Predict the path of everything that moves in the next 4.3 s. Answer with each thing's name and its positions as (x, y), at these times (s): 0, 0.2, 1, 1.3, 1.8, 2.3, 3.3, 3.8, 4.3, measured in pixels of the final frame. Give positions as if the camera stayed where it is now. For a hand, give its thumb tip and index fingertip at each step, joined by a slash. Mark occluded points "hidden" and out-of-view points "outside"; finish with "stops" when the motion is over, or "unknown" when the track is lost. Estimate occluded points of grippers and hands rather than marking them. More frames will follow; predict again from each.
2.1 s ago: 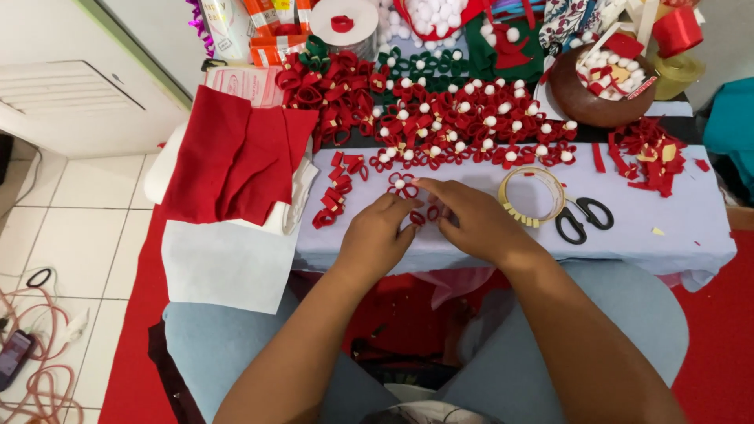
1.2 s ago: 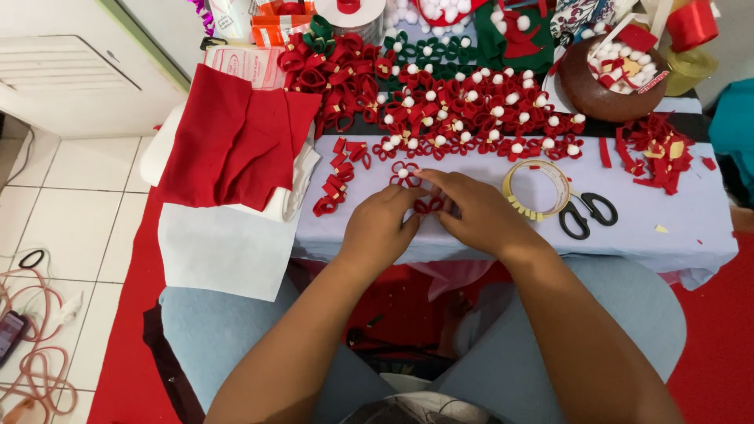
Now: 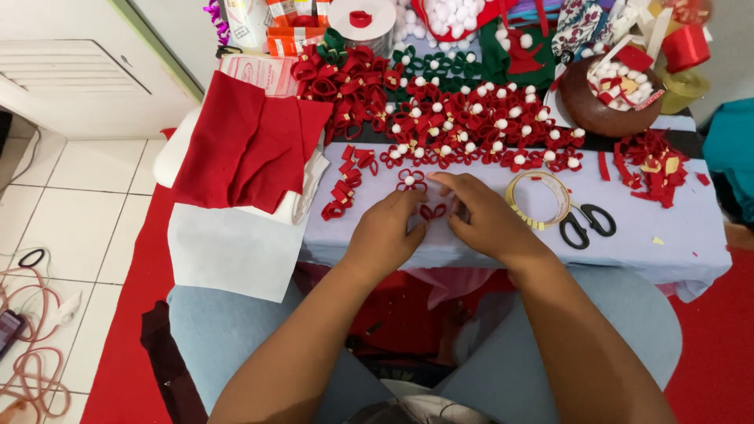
red felt loop: hidden hidden hidden hidden (368, 173) (443, 216) (455, 216) (453, 222) (463, 227)
left hand: (420, 226)/(424, 200) (404, 216)/(413, 206) (345, 176)/(350, 164) (351, 175)/(358, 159) (372, 175)/(378, 154) (434, 223)/(436, 190) (446, 221)/(452, 200) (441, 215)/(447, 207) (448, 229)/(460, 215)
right hand: (454, 220)/(431, 177) (461, 219)/(441, 175) (442, 210)/(429, 196) (431, 221)/(416, 211) (431, 206)/(422, 199) (435, 233)/(437, 202) (449, 227)/(456, 208) (449, 229)/(462, 215) (448, 236)/(464, 221)

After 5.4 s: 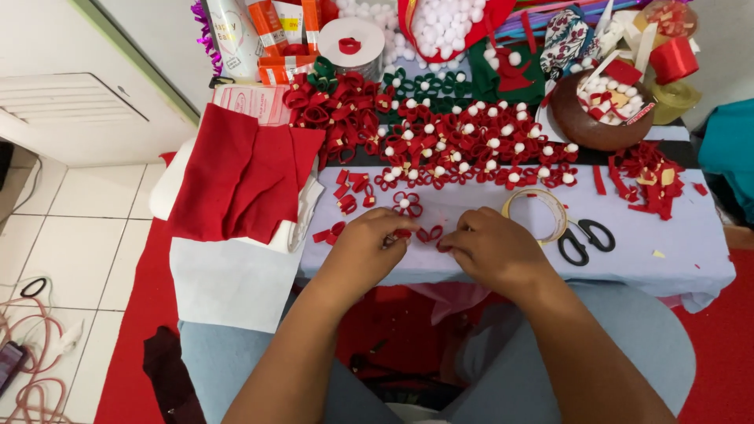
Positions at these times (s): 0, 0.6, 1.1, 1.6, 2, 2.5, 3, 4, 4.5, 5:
red felt loop: (402, 234) (410, 241) (412, 236) (414, 231) (416, 227) (432, 236) (429, 246) (426, 242) (438, 257) (435, 255)
left hand: (402, 241)/(416, 227) (410, 250)/(424, 236) (415, 230)/(424, 224) (413, 228)/(424, 224) (412, 235)/(427, 215) (423, 244)/(429, 215) (415, 248)/(424, 206) (415, 245)/(425, 236) (395, 219)/(406, 210) (367, 209)/(380, 199)
right hand: (453, 252)/(448, 247) (455, 251)/(459, 235) (446, 244)/(455, 233) (445, 243)/(454, 229) (452, 251)/(457, 234) (439, 242)/(437, 224) (434, 254)/(430, 236) (431, 253)/(428, 251) (451, 255)/(445, 257) (442, 256)/(437, 253)

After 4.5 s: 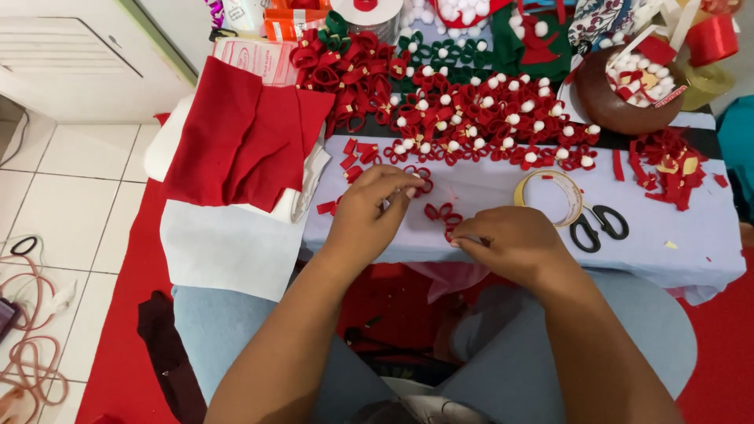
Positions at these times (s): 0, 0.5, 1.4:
left hand: (411, 192)/(424, 183) (384, 179)/(400, 169) (387, 219)/(376, 215)

